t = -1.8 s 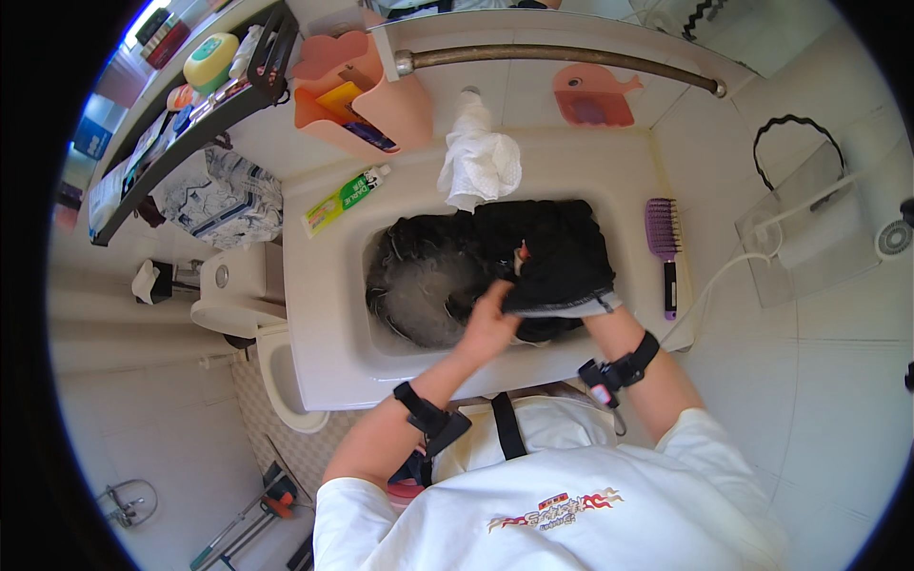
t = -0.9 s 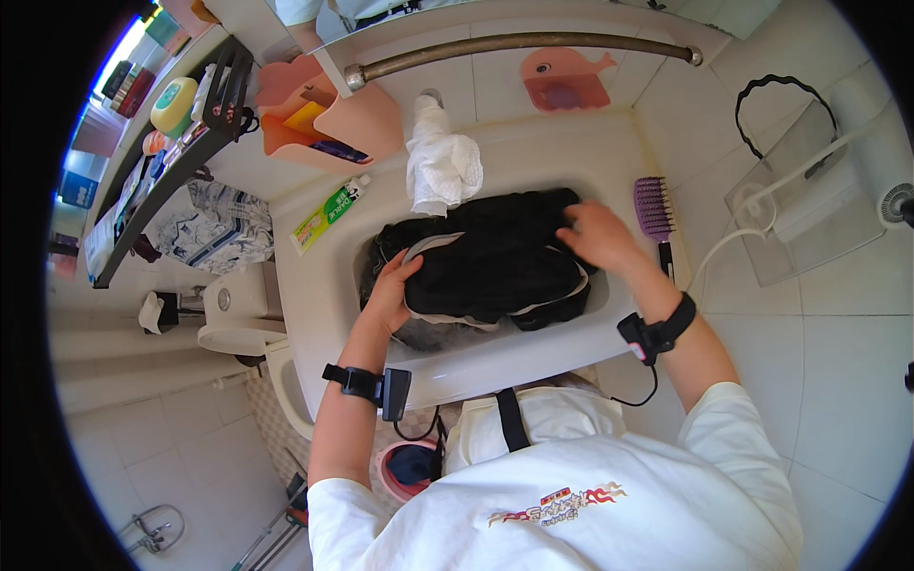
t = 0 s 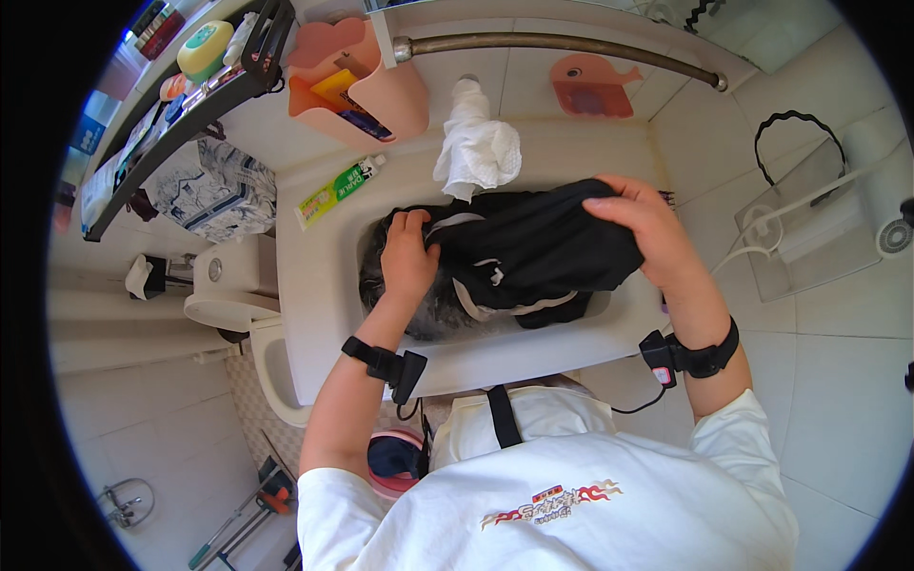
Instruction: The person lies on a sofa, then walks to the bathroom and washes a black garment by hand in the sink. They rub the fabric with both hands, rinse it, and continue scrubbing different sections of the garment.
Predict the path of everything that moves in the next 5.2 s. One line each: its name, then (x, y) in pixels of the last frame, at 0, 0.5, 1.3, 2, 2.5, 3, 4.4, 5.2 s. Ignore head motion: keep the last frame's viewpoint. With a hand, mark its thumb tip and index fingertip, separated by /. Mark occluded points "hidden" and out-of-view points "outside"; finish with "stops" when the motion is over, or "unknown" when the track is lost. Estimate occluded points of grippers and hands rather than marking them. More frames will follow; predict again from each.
black garment with grey trim: (531, 248) (566, 238) (544, 254) (543, 258) (584, 255) (542, 252) (526, 258) (537, 271)
left hand: (438, 239)/(432, 224) (473, 286)/(461, 275) (507, 268)/(506, 250) (520, 299)/(518, 288) (524, 290)/(520, 265) (401, 187)/(410, 200) (504, 327)/(505, 306) (544, 342)/(551, 325)
right hand: (591, 201)/(575, 201) (642, 154)/(625, 152) (494, 290)/(486, 278) (583, 232)/(559, 225) (642, 236)/(618, 224) (637, 239)/(612, 227) (479, 295)/(485, 276) (497, 298)/(493, 279)

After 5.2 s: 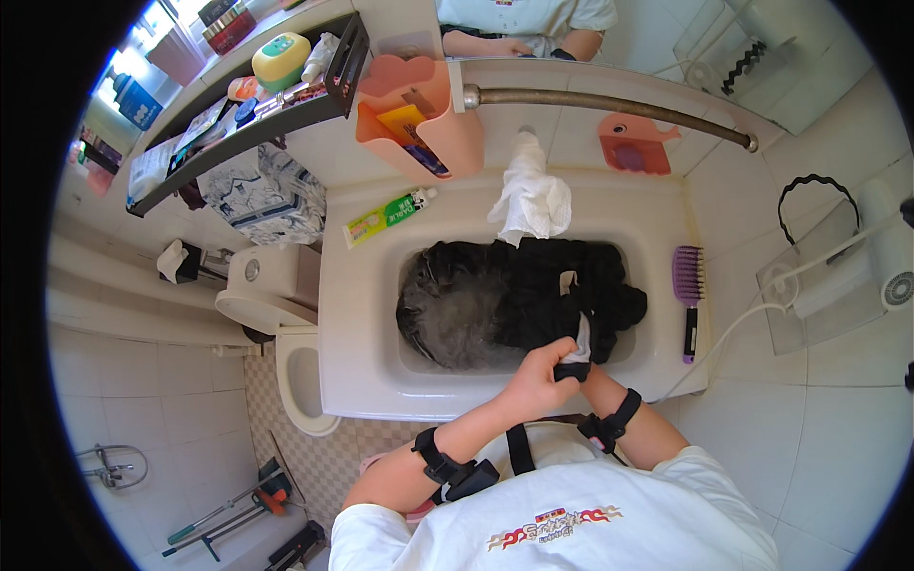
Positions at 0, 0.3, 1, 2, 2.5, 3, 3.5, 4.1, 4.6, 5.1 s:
black garment with grey trim: (571, 314) (570, 309) (578, 301) (579, 301) (574, 310) (554, 307) (553, 316) (554, 322) (551, 313) (554, 320)
left hand: (572, 381)/(580, 365) (579, 380)/(583, 361) (530, 333)/(539, 303) (546, 343)/(548, 328) (587, 388)/(586, 360) (524, 319)/(520, 312) (510, 318)/(510, 326) (549, 348)/(544, 357) (529, 325)/(522, 321) (508, 311)/(509, 314)
right hand: (530, 336)/(528, 318) (533, 312)/(530, 288) (531, 317)/(528, 302) (535, 310)/(531, 291) (541, 300)/(532, 280) (505, 314)/(505, 303) (494, 321)/(497, 315) (522, 290)/(519, 285) (523, 306)/(518, 302) (503, 337)/(505, 326)

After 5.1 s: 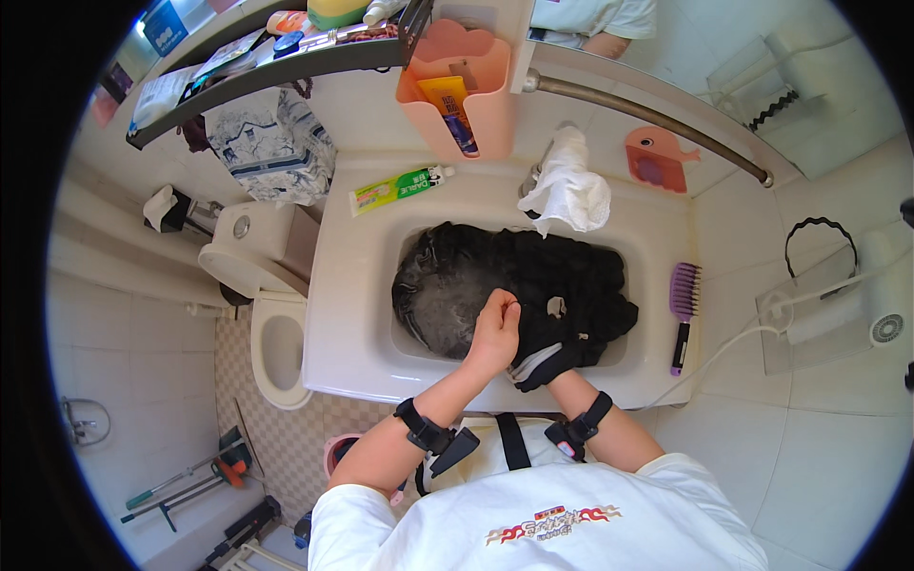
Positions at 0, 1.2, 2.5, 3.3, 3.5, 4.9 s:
black garment with grey trim: (557, 317) (577, 308) (538, 303) (529, 308) (507, 288) (530, 275)
left hand: (514, 302)/(514, 305) (541, 357)/(539, 331) (515, 293)/(520, 282) (509, 296)/(516, 276) (493, 270)/(499, 244) (518, 317)/(502, 282)
right hand: (501, 327)/(504, 317) (536, 287)/(536, 282) (585, 282)/(583, 266) (531, 285)/(534, 272) (524, 308)/(523, 279) (595, 229)/(558, 218)

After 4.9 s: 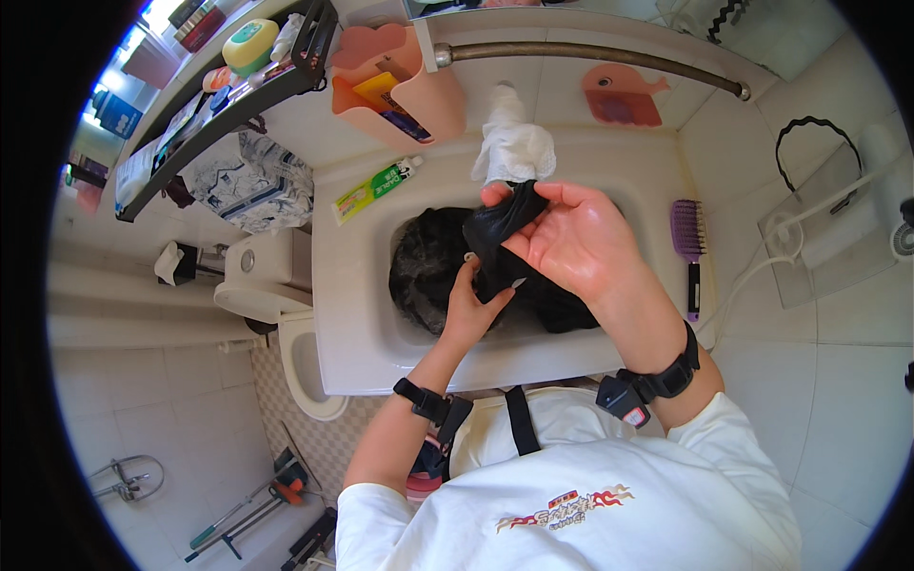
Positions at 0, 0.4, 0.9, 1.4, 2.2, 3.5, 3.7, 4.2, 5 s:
black garment with grey trim: (503, 246) (476, 251) (365, 117) (490, 235) (500, 277) (514, 269) (493, 273) (496, 281) (479, 281)
left hand: (510, 289)/(488, 258) (426, 256)/(431, 236) (158, 112)/(210, 49) (309, 213)/(329, 183) (460, 288)/(461, 271) (489, 245)/(498, 258) (512, 260)/(506, 272) (527, 260)/(520, 280) (469, 245)/(473, 260)
right hand: (541, 184)/(502, 182) (532, 223)/(509, 211) (456, 273)/(461, 244) (624, 233)/(607, 196) (530, 278)/(520, 246) (520, 256)/(525, 254) (516, 250)/(497, 255) (521, 243)/(505, 253) (491, 263)/(481, 259)

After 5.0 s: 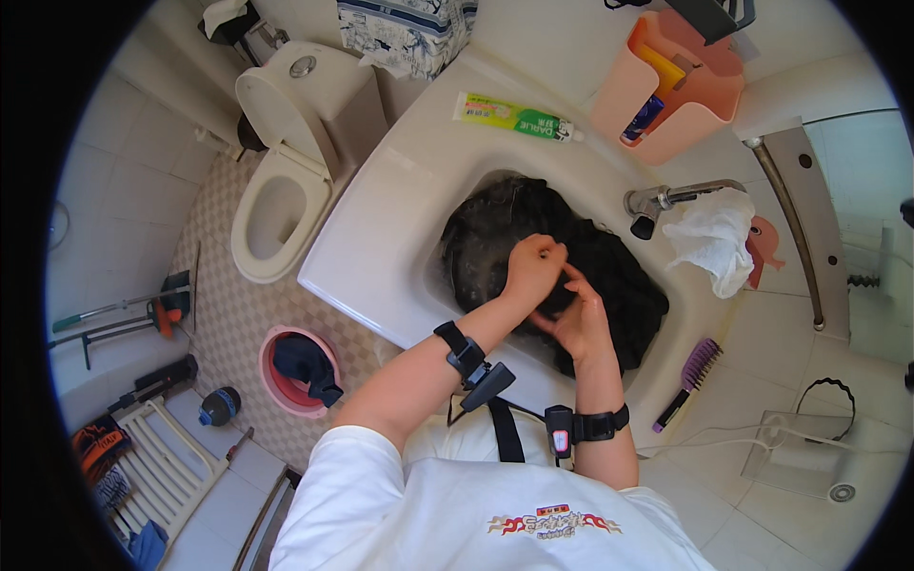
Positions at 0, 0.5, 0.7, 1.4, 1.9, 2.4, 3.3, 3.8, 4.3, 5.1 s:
black garment with grey trim: (546, 285) (543, 287) (543, 286) (541, 280) (558, 275) (547, 282) (565, 288) (545, 287) (560, 281) (547, 283)
left hand: (567, 250)/(558, 265) (578, 283)/(570, 286) (569, 259)/(559, 282) (513, 274)/(520, 265) (611, 307)/(595, 304) (565, 252)/(553, 271) (591, 299)/(574, 299) (528, 239)/(529, 262) (569, 273)/(553, 282) (534, 233)/(520, 253)
right hand: (570, 281)/(559, 267) (587, 274)/(571, 277) (578, 265)/(561, 268) (527, 286)/(541, 256) (594, 266)/(569, 255) (574, 254)/(556, 267) (568, 247)/(555, 259) (601, 253)/(577, 283) (570, 255)/(547, 267) (574, 259)/(565, 285)

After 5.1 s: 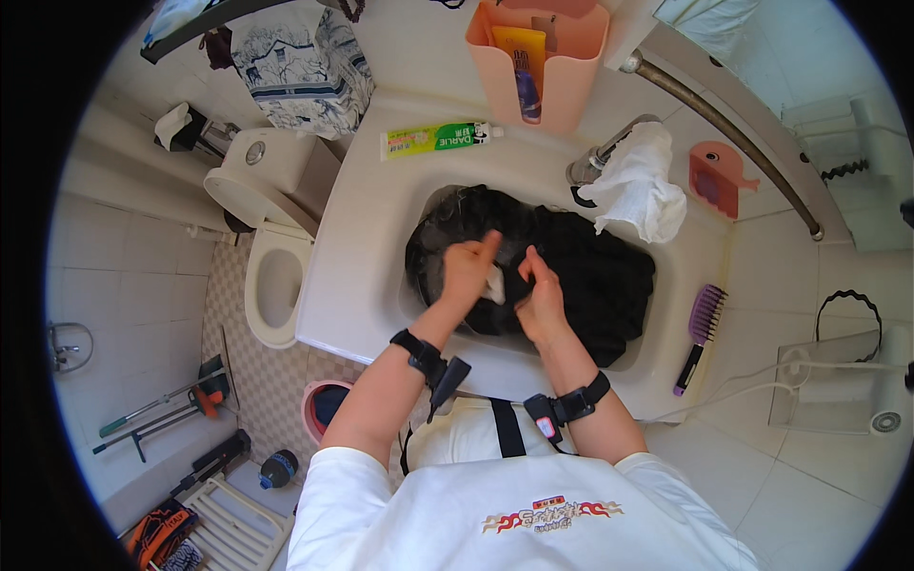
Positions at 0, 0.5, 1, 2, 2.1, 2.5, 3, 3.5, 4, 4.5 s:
left hand: (489, 236)/(485, 258) (501, 261)/(504, 254) (513, 246)/(505, 261) (480, 283)/(485, 276) (474, 273)/(478, 264) (555, 276)/(545, 276) (513, 243)/(505, 265) (479, 226)/(472, 251) (507, 269)/(505, 256) (528, 267)/(522, 275)
right hand: (531, 248)/(529, 276) (511, 249)/(513, 235) (538, 240)/(519, 246) (511, 261)/(518, 238) (505, 259)/(514, 242) (541, 240)/(522, 240) (529, 243)/(513, 253) (521, 255)/(511, 255) (527, 247)/(510, 247) (536, 249)/(510, 257)

